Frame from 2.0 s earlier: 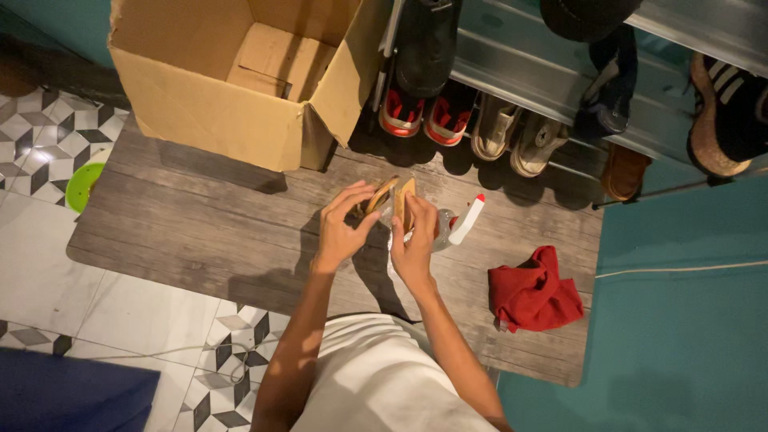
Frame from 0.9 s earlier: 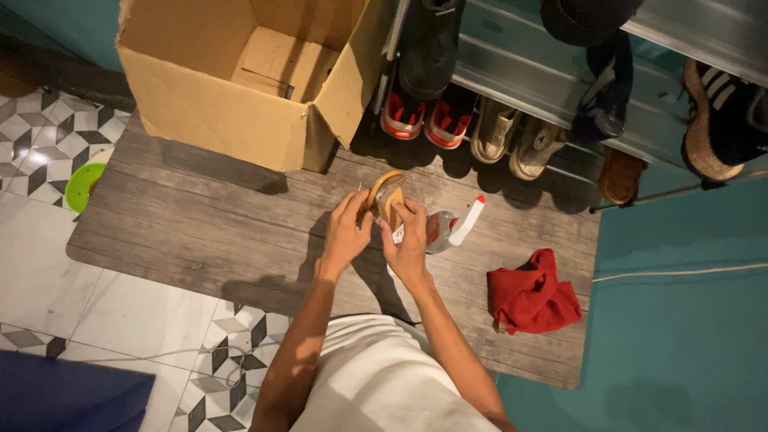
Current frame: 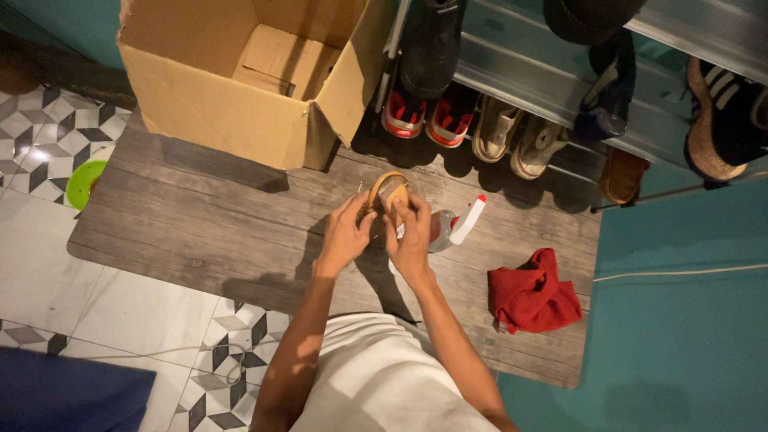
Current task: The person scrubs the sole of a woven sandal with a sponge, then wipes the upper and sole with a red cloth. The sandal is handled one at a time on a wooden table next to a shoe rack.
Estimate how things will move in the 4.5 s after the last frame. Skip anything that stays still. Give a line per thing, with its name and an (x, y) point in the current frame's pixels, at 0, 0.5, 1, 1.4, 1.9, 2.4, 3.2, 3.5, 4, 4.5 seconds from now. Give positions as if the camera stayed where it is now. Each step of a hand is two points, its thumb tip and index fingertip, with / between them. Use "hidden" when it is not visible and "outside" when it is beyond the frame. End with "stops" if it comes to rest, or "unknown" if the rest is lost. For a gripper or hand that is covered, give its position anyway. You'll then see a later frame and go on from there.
tan woven sandal: (379, 206) (379, 209) (380, 211) (377, 209) (380, 210) (379, 209) (378, 216) (375, 218) (370, 197) (368, 193)
tan scrubbing sponge: (398, 202) (399, 202) (401, 200) (390, 206) (389, 205) (391, 204) (407, 192) (393, 202) (380, 205) (377, 206)
left hand: (372, 213)/(368, 191) (370, 218)/(366, 194) (375, 215)/(370, 192) (370, 213)/(366, 190) (373, 212)/(368, 187) (373, 209)/(365, 186) (372, 207)/(362, 184) (371, 207)/(364, 183) (359, 200)/(354, 183) (355, 195)/(348, 180)
right hand: (388, 218)/(397, 198) (396, 225)/(395, 199) (394, 214)/(401, 198) (388, 226)/(388, 204) (387, 224)/(386, 202) (382, 222)/(391, 201) (401, 210)/(405, 188) (394, 222)/(390, 200) (381, 225)/(378, 204) (379, 228)/(376, 204)

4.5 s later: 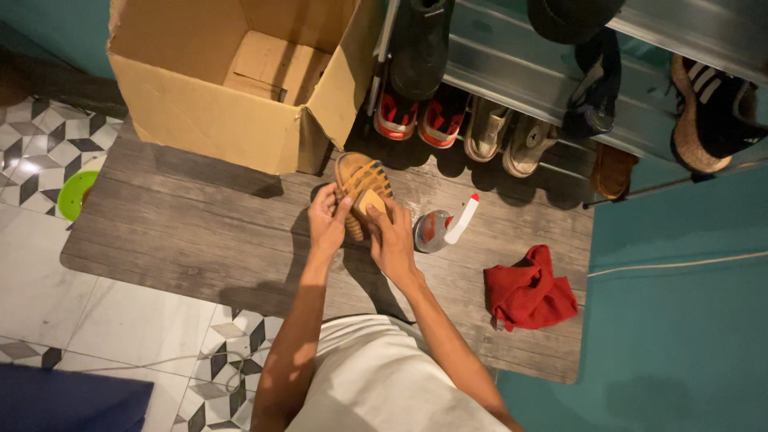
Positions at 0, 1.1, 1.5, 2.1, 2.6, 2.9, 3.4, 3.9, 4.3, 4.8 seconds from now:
tan scrubbing sponge: (371, 208) (379, 196) (371, 215) (383, 208) (388, 195) (389, 200) (383, 205) (374, 214) (381, 215) (373, 214)
left hand: (349, 198)/(342, 183) (355, 202)/(349, 200) (348, 199)/(344, 194) (346, 200)/(344, 192) (346, 203)/(343, 191) (341, 198)/(336, 188) (336, 196)/(331, 186) (338, 195)/(335, 185) (339, 197)/(335, 189) (343, 201)/(339, 189)
right hand: (374, 229)/(369, 205) (377, 216)/(379, 194) (369, 235)/(368, 214) (382, 229)/(382, 205) (386, 216)/(385, 193) (386, 223)/(388, 199) (386, 226)/(380, 203) (376, 233)/(369, 212) (381, 235)/(377, 215) (375, 237)/(368, 214)

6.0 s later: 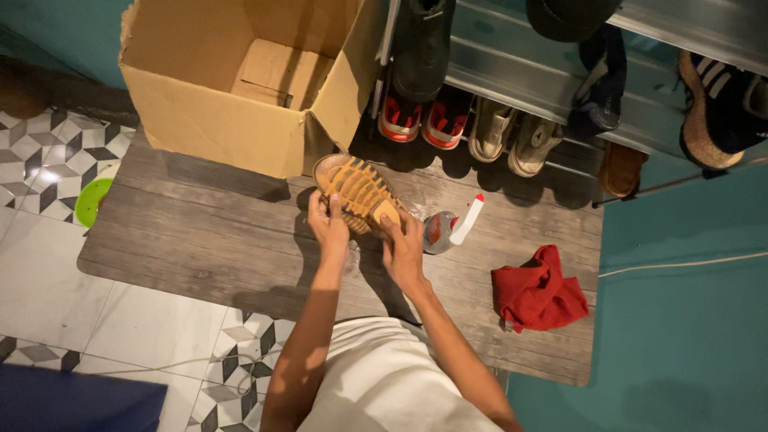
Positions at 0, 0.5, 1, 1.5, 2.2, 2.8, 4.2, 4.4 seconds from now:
tan scrubbing sponge: (386, 216) (393, 203) (376, 207) (385, 193) (377, 209) (398, 205) (403, 203) (393, 196)
left hand: (336, 195)/(329, 187) (341, 197)/(342, 190) (348, 202)/(346, 194) (340, 201)/(333, 192) (338, 201)/(329, 194) (337, 208)/(330, 205) (340, 205)/(338, 201) (348, 207)/(347, 203)
right hand: (387, 238)/(384, 214) (395, 225)/(391, 201) (377, 230)/(369, 206) (387, 215)/(382, 191) (380, 232)/(375, 209) (392, 225)/(398, 203) (395, 221)/(404, 200) (387, 215)/(394, 194)

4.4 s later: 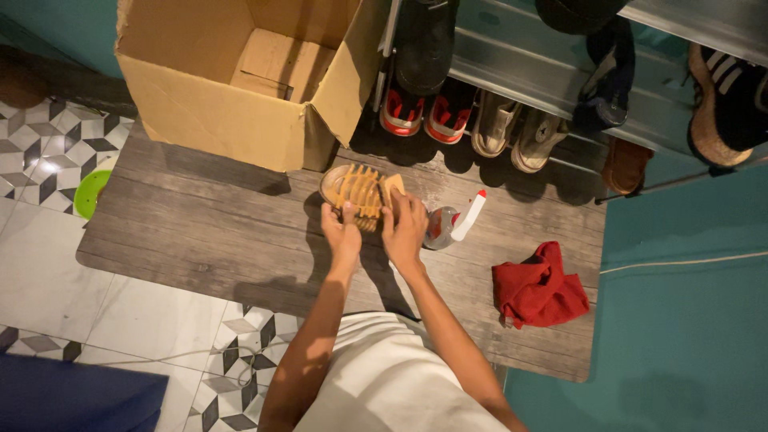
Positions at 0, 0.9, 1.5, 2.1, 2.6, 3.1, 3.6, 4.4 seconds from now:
tan woven sandal: (365, 198) (365, 197) (360, 196) (361, 195) (358, 191) (361, 193) (346, 193) (356, 196)
tan scrubbing sponge: (392, 191) (388, 195) (395, 202) (393, 193) (379, 204) (390, 200) (391, 190) (402, 194)
left hand: (347, 201)/(345, 197) (348, 197)/(348, 198) (340, 194)/(339, 195) (342, 196)/(343, 196) (330, 197)/(328, 195) (334, 202)/(330, 199) (318, 202)/(318, 201) (326, 204)/(326, 202)
right hand: (386, 210)/(394, 188) (383, 215)/(388, 193) (387, 220)/(395, 200) (385, 212)/(393, 190) (375, 224)/(379, 202) (384, 220)/(389, 199) (386, 210)/(393, 188) (394, 213)/(402, 190)

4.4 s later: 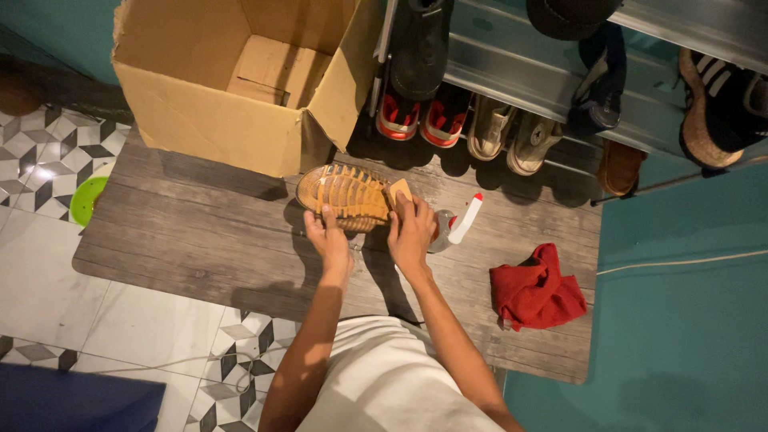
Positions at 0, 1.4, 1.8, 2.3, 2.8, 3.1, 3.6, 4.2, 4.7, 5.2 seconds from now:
tan woven sandal: (354, 198) (350, 213) (355, 216) (352, 223) (350, 228) (352, 227) (351, 225) (351, 222) (356, 227) (344, 226)
tan scrubbing sponge: (400, 196) (386, 203) (375, 218) (385, 217) (376, 222) (382, 222) (397, 218) (387, 221) (385, 211) (389, 219)
left hand: (325, 207)/(325, 205) (328, 224)/(325, 220) (328, 228)/(326, 225) (327, 235)/(328, 235) (324, 241)/(323, 241) (328, 239)/(326, 237) (325, 240)/(327, 242) (320, 237)/(319, 234) (332, 238)/(332, 236) (315, 237)/(316, 236)
right hand: (392, 215)/(400, 192) (385, 223)/(386, 201) (376, 240)/(374, 217) (384, 236)/(386, 214) (377, 242)/(376, 221) (381, 240)/(383, 219) (396, 236)/(398, 213) (384, 241)/(386, 218) (383, 233)/(385, 211) (386, 239)/(391, 217)

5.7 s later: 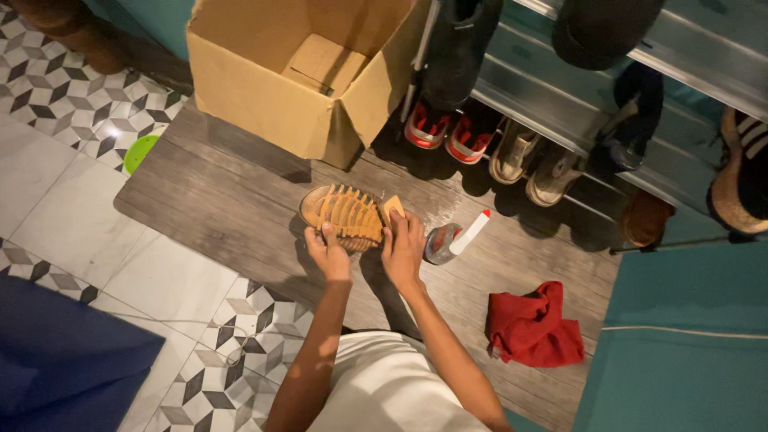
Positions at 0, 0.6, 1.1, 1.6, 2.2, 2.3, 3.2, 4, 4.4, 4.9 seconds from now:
tan woven sandal: (350, 218) (336, 218) (324, 214) (314, 212) (310, 211) (309, 211) (316, 210) (326, 207) (334, 205) (341, 202)
tan scrubbing sponge: (392, 211) (372, 211) (369, 202) (353, 204) (337, 204) (342, 203) (357, 206) (371, 204) (360, 208) (383, 207)
left hand: (327, 225)/(325, 224) (313, 223)/(314, 222) (299, 223)/(302, 224) (287, 221)/(290, 223) (287, 220)/(289, 222) (286, 219)/(289, 222) (292, 217)/(294, 218) (301, 214)/(303, 217) (307, 213)/(305, 213) (310, 212)/(311, 215)
right hand: (387, 230)/(394, 211) (367, 230)/(372, 209) (366, 221)/(370, 201) (351, 222)/(355, 201) (339, 225)/(339, 202) (342, 222)/(343, 201) (355, 224)/(357, 204) (367, 221)/(373, 202) (359, 229)/(362, 209) (380, 225)/(385, 206)

